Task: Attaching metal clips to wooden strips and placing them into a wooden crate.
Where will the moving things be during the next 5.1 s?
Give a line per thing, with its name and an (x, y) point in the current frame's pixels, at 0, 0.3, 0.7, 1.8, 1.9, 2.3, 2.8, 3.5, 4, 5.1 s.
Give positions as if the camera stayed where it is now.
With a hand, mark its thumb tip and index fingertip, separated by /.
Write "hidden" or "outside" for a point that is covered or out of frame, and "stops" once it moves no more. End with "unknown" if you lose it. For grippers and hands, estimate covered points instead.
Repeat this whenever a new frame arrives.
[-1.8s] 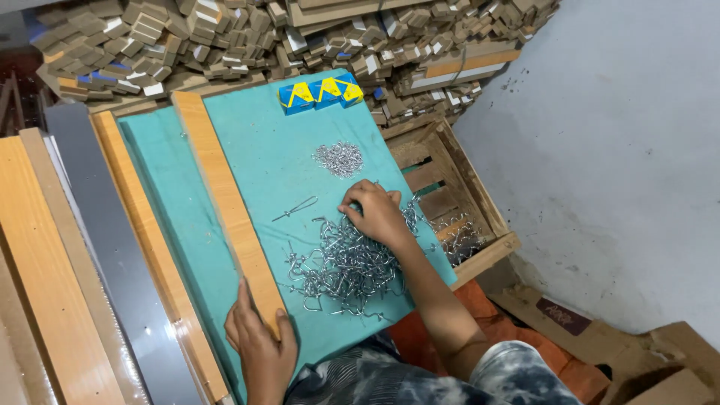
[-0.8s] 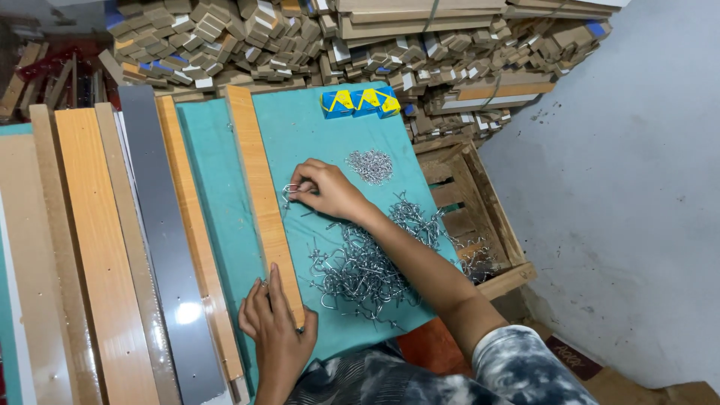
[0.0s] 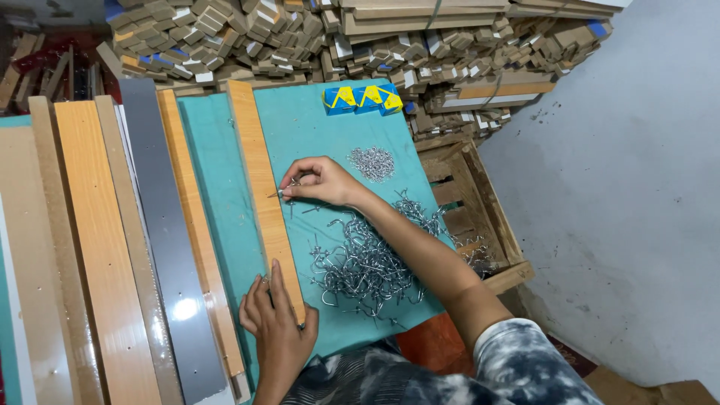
orange wood-grain strip: (268, 202) (267, 203) (268, 202) (268, 202) (270, 203) (270, 200) (271, 191) stops
silver metal hook: (287, 191) (284, 188) (285, 185) hidden hidden (271, 187) stops
silver metal hook: hidden hidden hidden hidden hidden hidden (317, 206) (298, 232) (294, 232) (287, 244)
left hand: (306, 306)/(276, 264) (307, 306)/(275, 264) (307, 305)/(260, 268) (308, 305)/(266, 267) (308, 306)/(265, 268) (311, 304)/(265, 265) (308, 292)/(272, 252) (307, 291)/(275, 250) (305, 291)/(271, 251) (302, 291)/(270, 253)
right hand: (285, 194)/(283, 187) (284, 191)/(285, 187) (282, 190)/(283, 188) (283, 188)/(271, 193) (274, 187)/(274, 189) (298, 199)/(277, 186) (326, 206)/(321, 195) (298, 235)/(287, 229) (295, 231)/(298, 234) (302, 247)/(303, 228)

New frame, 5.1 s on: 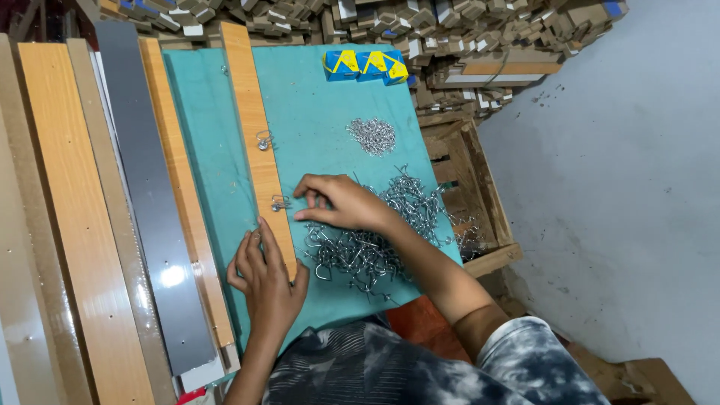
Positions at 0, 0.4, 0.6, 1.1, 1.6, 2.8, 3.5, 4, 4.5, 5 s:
orange wood-grain strip: (260, 152) (262, 151) (262, 149) (262, 148) (263, 151) (264, 159) (270, 183) (266, 177) stops
silver metal hook: hidden hidden (329, 209) (314, 263) (300, 268) (304, 298) (304, 298) hidden hidden hidden
silver metal hook: hidden hidden hidden hidden hidden hidden (314, 161) (267, 112) (270, 110) (263, 110)
left hand: (295, 263)/(262, 222) (301, 265)/(262, 222) (301, 267)/(263, 221) (304, 270)/(265, 221) (304, 268)/(266, 222) (308, 275)/(265, 225) (319, 281)/(253, 239) (325, 239)/(290, 198) (320, 240)/(287, 200) (320, 242)/(287, 201)
right hand: (297, 217)/(298, 197) (327, 227)/(330, 222) (333, 211)/(332, 207) (316, 292)/(306, 261) (300, 263)/(306, 262) (319, 237)/(318, 224) (317, 158)/(319, 138) (264, 112)/(267, 112) (271, 108)/(271, 109) (272, 107)/(264, 112)

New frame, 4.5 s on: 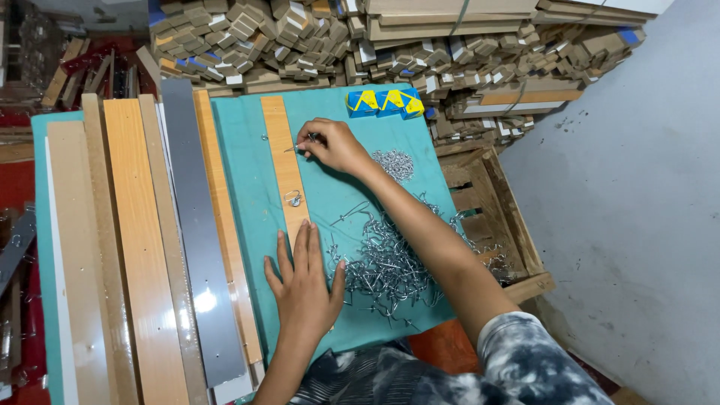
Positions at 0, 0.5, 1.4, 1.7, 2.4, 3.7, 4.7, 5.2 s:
silver metal hook: (299, 146) (293, 146) (283, 146) stops
silver metal hook: hidden hidden hidden hidden (319, 132) (285, 103) (275, 104) hidden
right hand: (300, 145)/(300, 145) (301, 143)/(294, 148) (301, 168)/(300, 138) (363, 224)/(374, 213) (317, 122)/(325, 125) (280, 95)/(287, 101) (263, 115)/(270, 99) (266, 89)/(278, 95)

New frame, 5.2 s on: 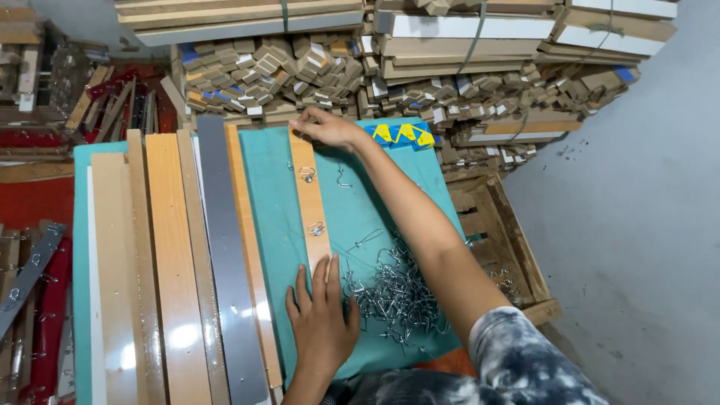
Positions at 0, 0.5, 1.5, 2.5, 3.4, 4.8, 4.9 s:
orange wood-grain strip: (315, 234) (373, 209) (552, 228) (494, 252) (516, 254) hidden hidden
dark gray laminated strip: (228, 259) (228, 259) hidden hidden hidden (219, 248) (215, 251)
silver metal hook: (316, 230) (366, 218) hidden hidden hidden hidden hidden
silver metal hook: (307, 174) (380, 149) hidden hidden hidden hidden hidden
left hand: (353, 298)/(335, 258) (336, 302)/(313, 271) (507, 231)/(484, 223) (453, 258)/(442, 258) (518, 250)/(505, 239) (262, 330)/(228, 286) (263, 333)/(222, 286)
right hand: (290, 123)/(299, 127) (393, 72)/(397, 57) (516, 275)/(511, 270) (476, 284)/(468, 265) (489, 282)/(483, 274) (219, 255)/(235, 241) (211, 246)/(240, 239)

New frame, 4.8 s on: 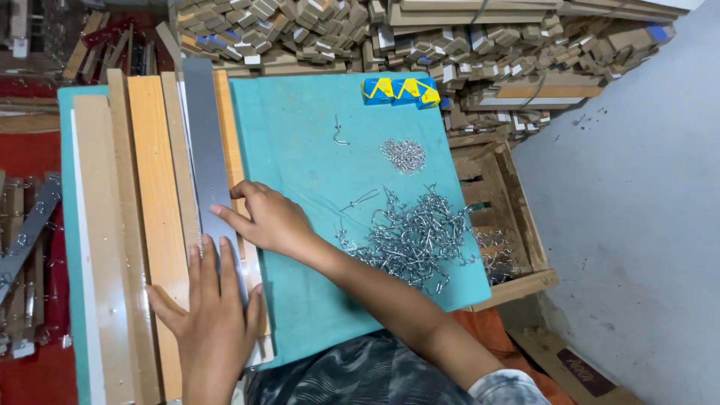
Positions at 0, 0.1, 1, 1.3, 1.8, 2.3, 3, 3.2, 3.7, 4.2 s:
dark gray laminated strip: (214, 202) (210, 205) (311, 137) (318, 122) (296, 204) (304, 193) stops
left hand: (258, 286)/(223, 240) (260, 289)/(217, 240) (264, 295)/(242, 246) (274, 289)/(249, 241) (243, 350)/(159, 295) (330, 265)/(316, 235) (328, 259)/(307, 225) (327, 255)/(307, 222) (327, 236)/(309, 204) (326, 239)/(312, 204)
right hand: (215, 209)/(233, 197) (206, 200)/(238, 196) (324, 153)/(303, 146) (334, 157)/(306, 145) (316, 167)/(296, 162) (308, 183)/(293, 195) (402, 157)/(400, 149) (396, 152)/(396, 145) (379, 153)/(378, 143) (350, 129)/(349, 128)

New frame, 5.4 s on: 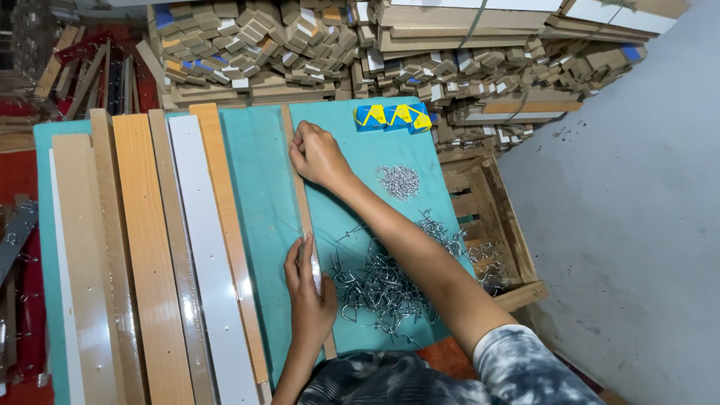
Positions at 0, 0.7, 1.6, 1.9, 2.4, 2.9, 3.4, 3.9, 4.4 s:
right hand: (293, 145)/(300, 146) (293, 148)/(289, 142) (294, 145)/(289, 141) (289, 143)/(300, 145) (295, 145)/(284, 136) (292, 147)/(301, 147) (291, 144)/(292, 141) (293, 148)/(298, 148) (293, 149)/(294, 142)

